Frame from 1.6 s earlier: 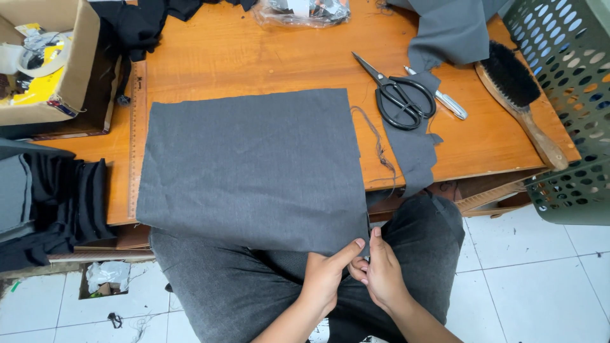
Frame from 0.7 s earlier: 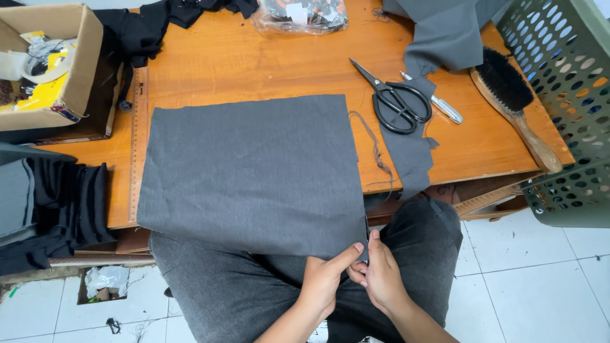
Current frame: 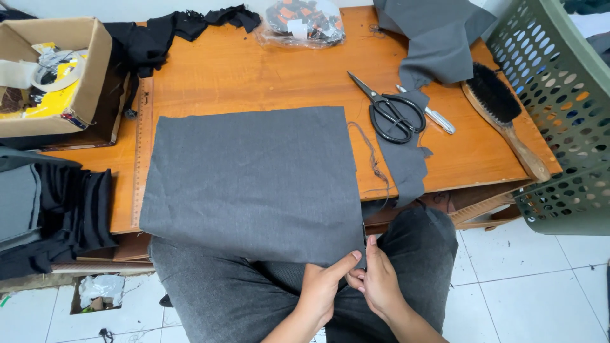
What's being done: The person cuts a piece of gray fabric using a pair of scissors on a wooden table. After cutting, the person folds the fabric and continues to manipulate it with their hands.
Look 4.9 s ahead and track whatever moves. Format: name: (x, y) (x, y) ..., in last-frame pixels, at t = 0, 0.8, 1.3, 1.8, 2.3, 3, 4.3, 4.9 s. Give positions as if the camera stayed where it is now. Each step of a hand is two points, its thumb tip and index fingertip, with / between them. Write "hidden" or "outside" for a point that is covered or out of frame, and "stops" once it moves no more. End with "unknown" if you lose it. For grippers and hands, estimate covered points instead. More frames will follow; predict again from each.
rectangular gray fabric piece: (255, 183) (256, 185) (257, 186) (256, 186) (256, 186) (256, 186) (254, 171) (254, 171)
small black thread snips: (365, 240) (365, 241) (366, 241) (366, 241) (366, 241) (371, 243) (424, 200) (395, 219)
left hand: (357, 252)/(351, 247) (358, 256)/(355, 245) (361, 258)/(358, 270) (361, 259)/(359, 254) (360, 259)/(358, 272) (361, 260)/(359, 275) (347, 294)/(332, 278) (347, 300)/(332, 283)
right hand: (371, 236)/(365, 268) (372, 235)/(369, 268) (373, 234)/(370, 267) (372, 233)/(370, 267) (373, 233)/(367, 263) (384, 237)/(351, 235) (419, 205)/(426, 208) (386, 232)/(404, 222)

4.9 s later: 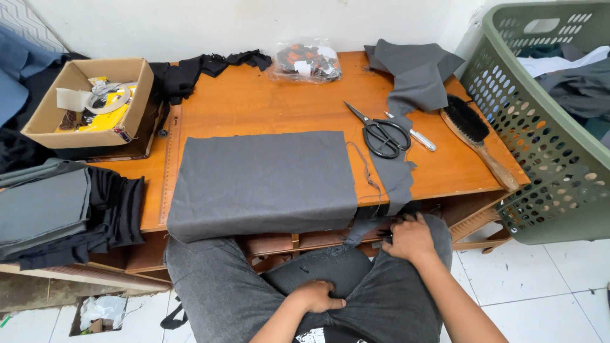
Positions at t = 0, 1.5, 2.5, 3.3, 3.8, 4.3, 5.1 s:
small black thread snips: (390, 232) (390, 233) (375, 249) (374, 258) (369, 265) (375, 270) (404, 289)
left hand: (347, 302)/(333, 291) (346, 288)/(349, 273) (284, 268)/(286, 269) (289, 271)/(263, 264) (287, 259)/(262, 265) (293, 271)/(265, 267) (326, 284)/(306, 253)
right hand: (382, 244)/(398, 235) (389, 242)/(399, 247) (376, 254)/(387, 259) (370, 264)/(388, 269) (366, 271)/(372, 266) (374, 275)/(391, 282) (407, 296)/(415, 301)

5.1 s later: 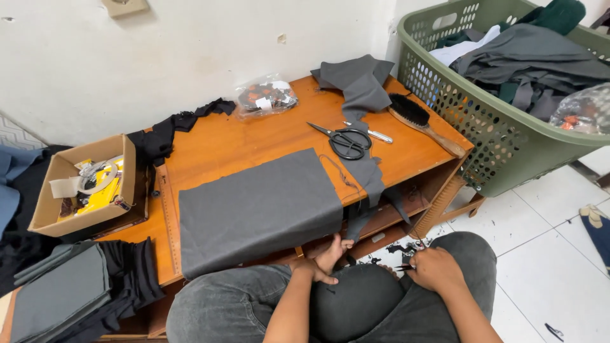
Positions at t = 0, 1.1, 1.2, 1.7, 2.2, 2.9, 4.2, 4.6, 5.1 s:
rectangular gray fabric piece: (257, 212) (257, 212) (257, 212) (257, 212) (257, 212) (263, 202) (276, 198) (285, 188) (284, 195)
small black thread snips: (405, 267) (399, 257) (399, 256) (406, 255) (457, 263) (349, 249) (293, 113) (287, 112) (288, 117)
left hand: (338, 284)/(313, 263) (336, 261)/(318, 254) (343, 266)/(325, 257) (350, 307)/(331, 295) (367, 321)/(355, 301) (308, 237)/(298, 249) (225, 123)/(234, 120) (251, 129)/(240, 132) (249, 132)/(242, 132)
right hand: (409, 272)/(418, 274) (400, 261)/(409, 268) (398, 261)/(411, 266) (406, 258)/(410, 262) (484, 253)/(440, 251) (353, 241)/(337, 233) (284, 127)/(294, 117) (274, 129)/(286, 116) (271, 131)/(287, 123)

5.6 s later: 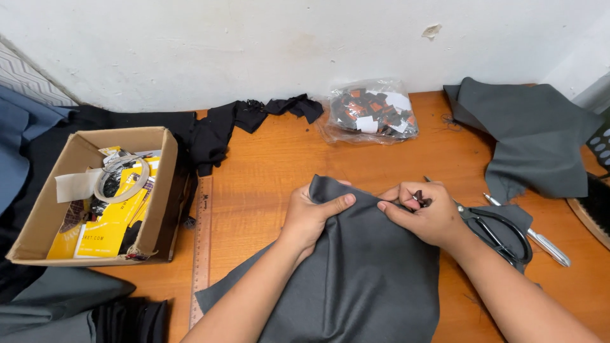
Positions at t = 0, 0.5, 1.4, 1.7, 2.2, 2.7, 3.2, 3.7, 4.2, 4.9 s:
rectangular gray fabric piece: (348, 274) (351, 274) (362, 277) (362, 279) (361, 276) (361, 278) stops
small black thread snips: (420, 199) (414, 199) (383, 201) (380, 200) (378, 198) (377, 201) hidden hidden hidden hidden
left hand: (356, 198)/(345, 183) (345, 183)/(345, 191) (370, 212)/(354, 197) (368, 208)/(352, 196) (367, 206)/(346, 187) (366, 207)/(347, 180) (365, 207)/(349, 180) (363, 209)/(348, 179) (366, 210)/(351, 181) (368, 212)/(353, 187)
right hand: (380, 204)/(420, 214) (380, 207)/(412, 214) (389, 183)/(377, 218) (387, 179)/(388, 222) (381, 174)/(388, 223) (382, 179)/(387, 224) (384, 184)/(391, 227) (379, 179)/(386, 225) (377, 179)/(383, 225) (382, 183)/(387, 227)

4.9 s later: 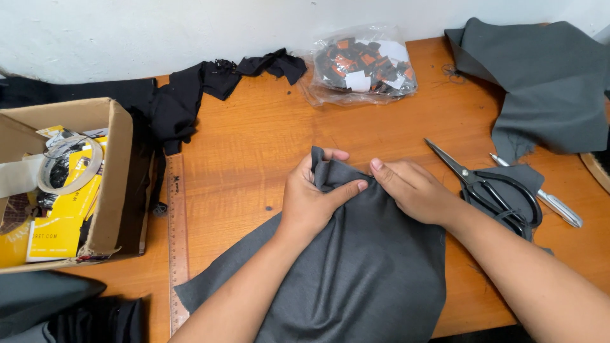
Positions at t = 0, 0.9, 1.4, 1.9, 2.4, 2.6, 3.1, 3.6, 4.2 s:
left hand: (362, 184)/(343, 156) (354, 178)/(345, 180) (355, 176)/(347, 178) (362, 180)/(352, 175) (366, 179)/(354, 180) (367, 181)/(353, 180) stops

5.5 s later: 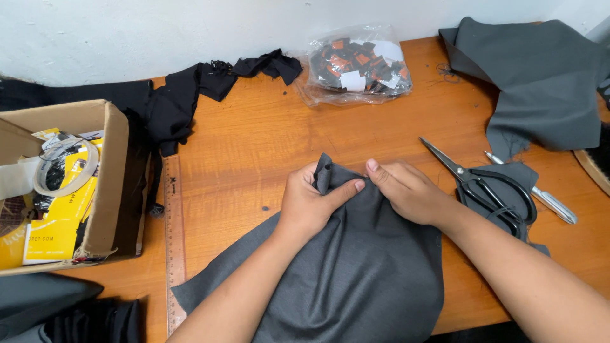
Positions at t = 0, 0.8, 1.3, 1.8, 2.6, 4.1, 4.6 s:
left hand: (367, 182)/(352, 183) (355, 178)/(347, 184) (357, 181)/(351, 181) (356, 179)/(351, 182) (353, 178)/(348, 184) (346, 172)/(342, 177) (347, 177)/(340, 185)

